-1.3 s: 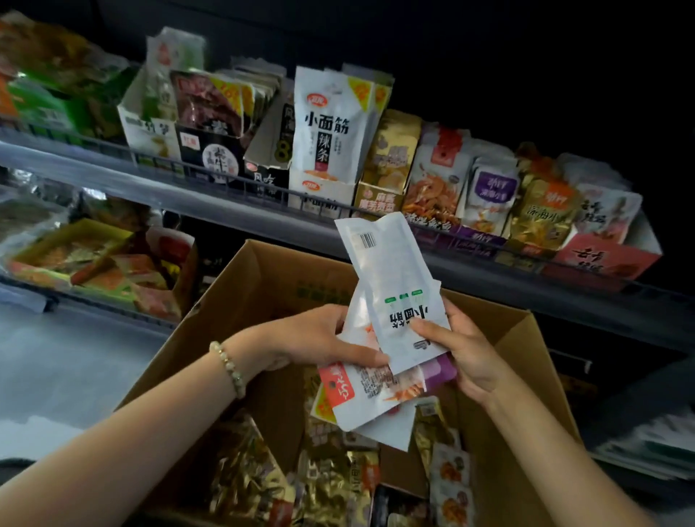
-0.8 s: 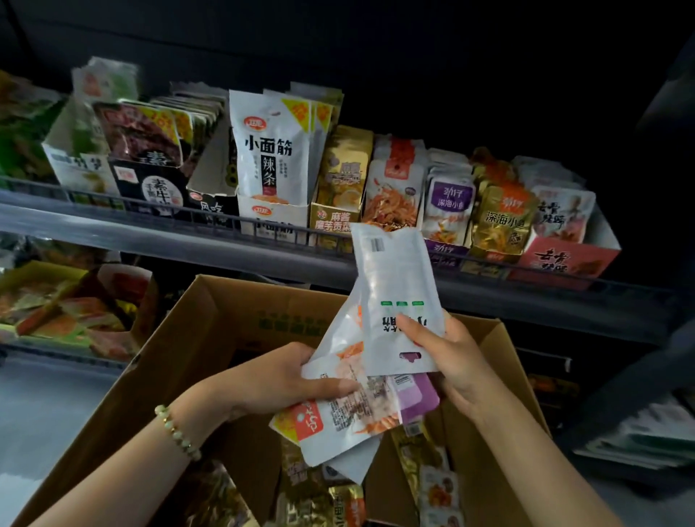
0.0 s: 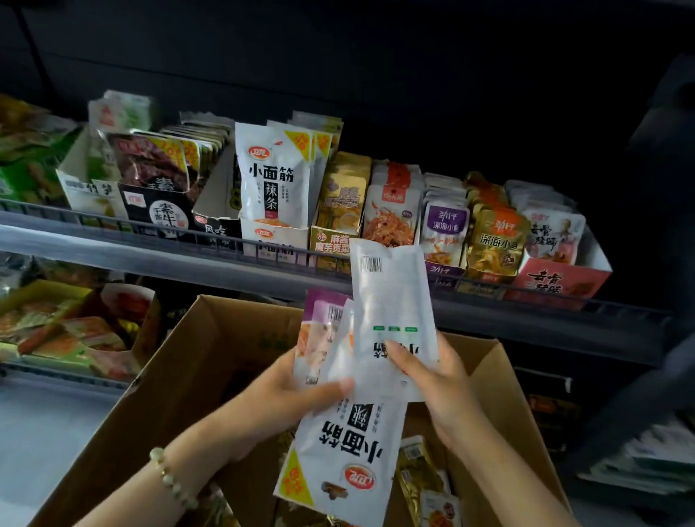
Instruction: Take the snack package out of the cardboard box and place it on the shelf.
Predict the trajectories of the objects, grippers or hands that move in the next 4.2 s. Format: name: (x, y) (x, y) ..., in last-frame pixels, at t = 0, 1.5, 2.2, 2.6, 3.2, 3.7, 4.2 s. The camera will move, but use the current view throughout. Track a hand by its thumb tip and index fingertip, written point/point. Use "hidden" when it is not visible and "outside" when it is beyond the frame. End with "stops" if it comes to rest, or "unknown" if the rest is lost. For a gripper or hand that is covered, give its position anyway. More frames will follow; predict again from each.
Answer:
white spicy gluten strip pouches: (393, 317) (344, 385) (334, 234) (336, 248) (318, 125) (295, 153) (283, 167)
white and purple squid snack packet with red tab: (321, 331) (259, 303) (203, 236) (219, 241) (243, 264) (257, 254) (254, 240)
left hand: (349, 371)/(353, 362) (282, 374)/(294, 342) (263, 258)/(270, 245) (271, 262)/(279, 251) (250, 268)/(253, 234) (266, 253)/(273, 237) (259, 239)/(262, 229)
right hand: (387, 348)/(391, 323) (378, 381)/(348, 345) (338, 264)/(329, 257) (306, 266)/(314, 248) (297, 161)/(312, 125) (282, 189)/(293, 162) (273, 199)/(285, 181)

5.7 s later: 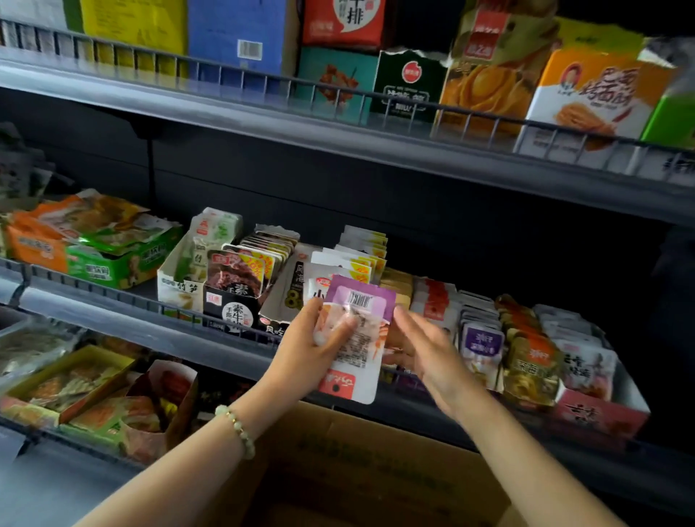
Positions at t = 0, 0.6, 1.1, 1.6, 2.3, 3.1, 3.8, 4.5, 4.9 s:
white and purple squid snack packet with red tab: (353, 339) (422, 362) (459, 344) (450, 321) (431, 344) stops
gold konjac snack packet: outside outside outside outside outside outside (311, 525) outside (283, 518)
left hand: (353, 319)/(342, 316) (430, 324)/(443, 335) (436, 317)/(443, 332) (425, 370)/(425, 353) (396, 410)/(397, 379) outside/(321, 519) (317, 505)/(325, 517) outside outside
right hand: (390, 313)/(376, 308) (444, 378)/(442, 352) (490, 363)/(479, 354) (465, 308)/(464, 295) (447, 378)/(435, 359) outside outside outside outside

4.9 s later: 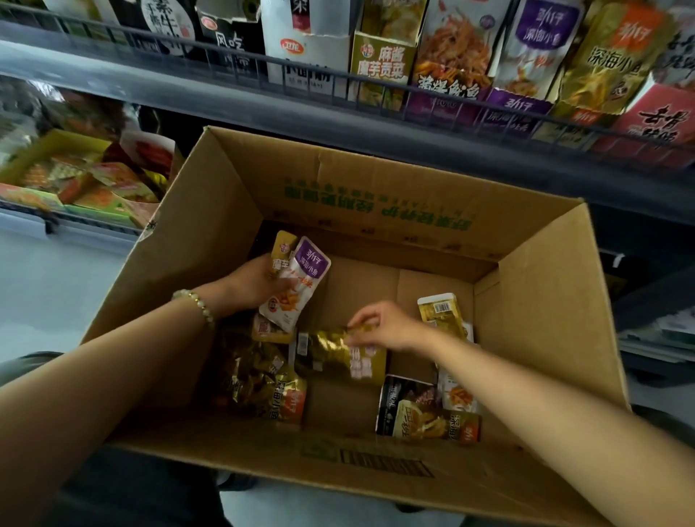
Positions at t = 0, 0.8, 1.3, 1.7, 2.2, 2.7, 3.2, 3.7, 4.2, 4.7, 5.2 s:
gold konjac snack packet: (282, 252) (347, 175) (330, 158) (339, 163) (374, 276) (354, 174) (317, 62) (320, 88) (447, 127) (517, 130) (540, 175)
purple and white fish snack packet: (295, 285) (364, 185) (340, 149) (346, 155) (318, 94) (283, 18) outside outside (421, 20) (510, 14) (506, 75)
gold konjac snack packet: (341, 356) (415, 215) (434, 206) (402, 227) (428, 219) (466, 52) outside outside stops
gold fish snack packet with orange label: hidden (370, 176) (366, 199) (363, 184) (365, 196) (344, 112) (305, 10) (337, 41) (493, 43) (531, 105) (541, 88)
left hand: (299, 278)/(304, 269) (408, 222)/(400, 210) (370, 195)/(378, 189) (395, 212)/(403, 207) (408, 234)/(403, 222) (349, 76)/(377, 101) outside (336, 16)/(340, 20) (470, 85)/(457, 66) (518, 15)/(511, 32) (516, 104)/(525, 98)
right hand: (346, 344)/(344, 330) (416, 203)/(428, 195) (443, 186)/(436, 169) (411, 200)/(426, 156) (442, 200)/(455, 160) (492, 41)/outside outside outside (506, 10)/outside (555, 46)/(563, 31) (521, 82)/(561, 9)

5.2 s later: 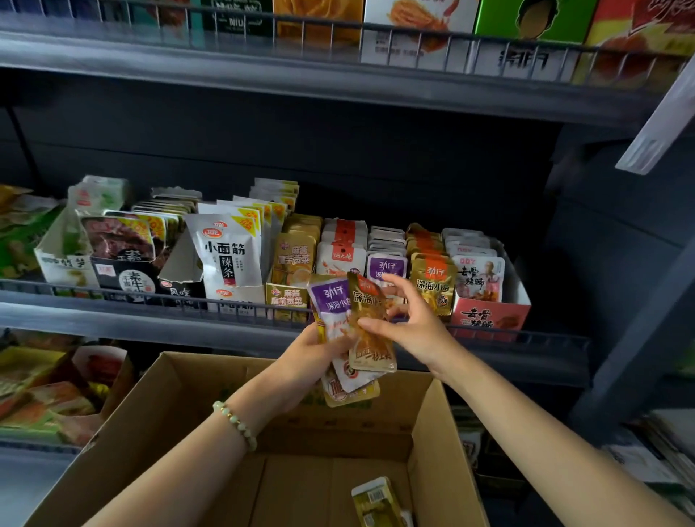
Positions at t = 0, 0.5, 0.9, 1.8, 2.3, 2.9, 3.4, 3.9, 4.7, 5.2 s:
gold konjac snack packet: (352, 396) (355, 388) (372, 368) (356, 329) (333, 302) (330, 306) (333, 307) (326, 296) (318, 223) (292, 259)
purple and white fish snack packet: (338, 326) (353, 325) (368, 317) (389, 313) (375, 289) (400, 248) (384, 282) stops
gold fish snack packet with orange label: (370, 323) (401, 314) (459, 260) (424, 295) stops
left hand: (357, 334)/(364, 328) (381, 344)/(380, 328) (380, 319)/(386, 314) (396, 320)/(389, 307) (365, 304)/(358, 287) (348, 302)/(338, 293) (351, 313)/(343, 299) (338, 305)/(336, 304) (277, 291)/(278, 272) (282, 303)/(284, 282)
right hand: (360, 318)/(378, 275) (403, 306)/(408, 280) (469, 258)/(481, 229) (386, 294)/(385, 260) (390, 277)/(386, 264) (407, 238)/(413, 219) (384, 275)/(389, 263) (327, 282)/(322, 245) (319, 216)/(334, 183) (297, 254)/(297, 223)

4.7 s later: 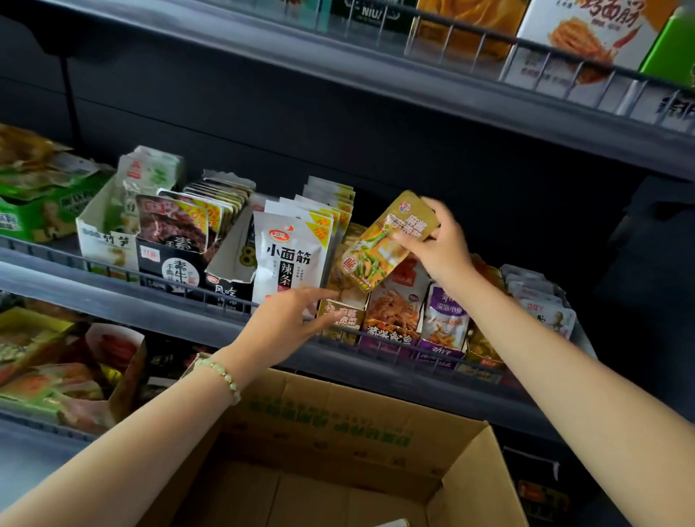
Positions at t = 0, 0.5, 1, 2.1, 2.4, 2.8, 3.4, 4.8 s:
gold konjac snack packet: (388, 241) (352, 275) stops
purple and white fish snack packet: hidden hidden outside outside (405, 484) (373, 450) (383, 443) (449, 320)
gold konjac snack packet: outside outside outside (391, 479) (346, 374) (303, 376) (307, 422) (383, 360)
purple and white fish snack packet: hidden hidden outside hidden hidden hidden (386, 525) (423, 444)
left hand: (343, 313)/(339, 289) (346, 326)/(344, 300) (382, 506)/(377, 498) outside/(398, 507) (377, 435)/(367, 409) (356, 406)/(349, 396) (351, 415)/(358, 419) (408, 378)/(400, 371)
right hand: (395, 236)/(414, 202) (364, 272)/(366, 237) (456, 481)/(446, 466) (457, 474)/(446, 462) (452, 439)/(433, 439) (372, 470)/(371, 439) (392, 447)/(387, 437) (442, 317)/(441, 288)

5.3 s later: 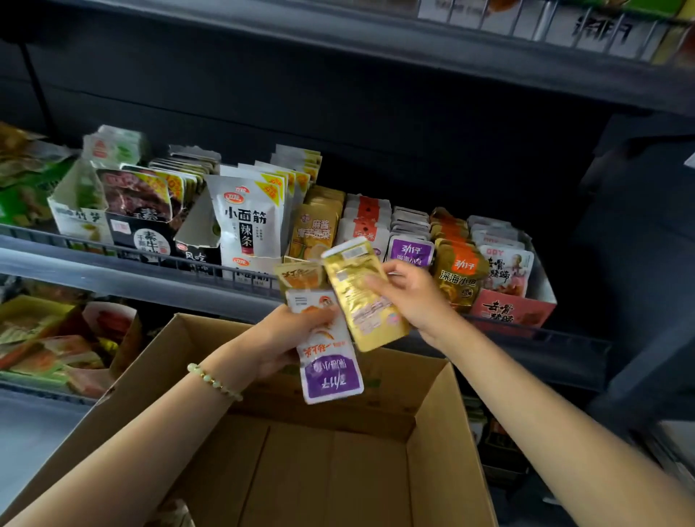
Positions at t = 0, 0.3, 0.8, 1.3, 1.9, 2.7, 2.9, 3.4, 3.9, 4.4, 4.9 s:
gold konjac snack packet: (365, 294) (313, 297) (291, 305) (328, 259) (307, 235) (313, 229) stops
purple and white fish snack packet: (324, 348) (313, 344) (287, 344) (282, 311) (260, 294) (344, 274) (376, 275) (429, 249) (410, 269) (433, 255) (433, 255)
gold fish snack packet with orange label: (299, 277) (261, 281) (217, 273) (235, 270) (214, 257) (291, 267) (329, 283) (349, 291) (351, 292) (400, 266) (488, 274)
left hand: (340, 309)/(340, 313) (303, 270)/(317, 289) (260, 268)/(279, 270) (274, 271)/(283, 276) (267, 273)/(260, 266) (329, 261)/(327, 260) (366, 271)/(365, 269) (372, 286)/(363, 283) (351, 269)/(357, 277) (386, 248)/(388, 253) (457, 306)/(451, 292)
right hand: (362, 277)/(366, 276) (319, 298)/(317, 285) (305, 307)/(309, 304) (339, 259)/(347, 252) (301, 233)/(306, 223) (372, 286)/(369, 272) (403, 280)/(400, 268) (434, 233)/(433, 222) (410, 257)/(407, 248) (410, 273)/(412, 268) (495, 271)/(498, 264)

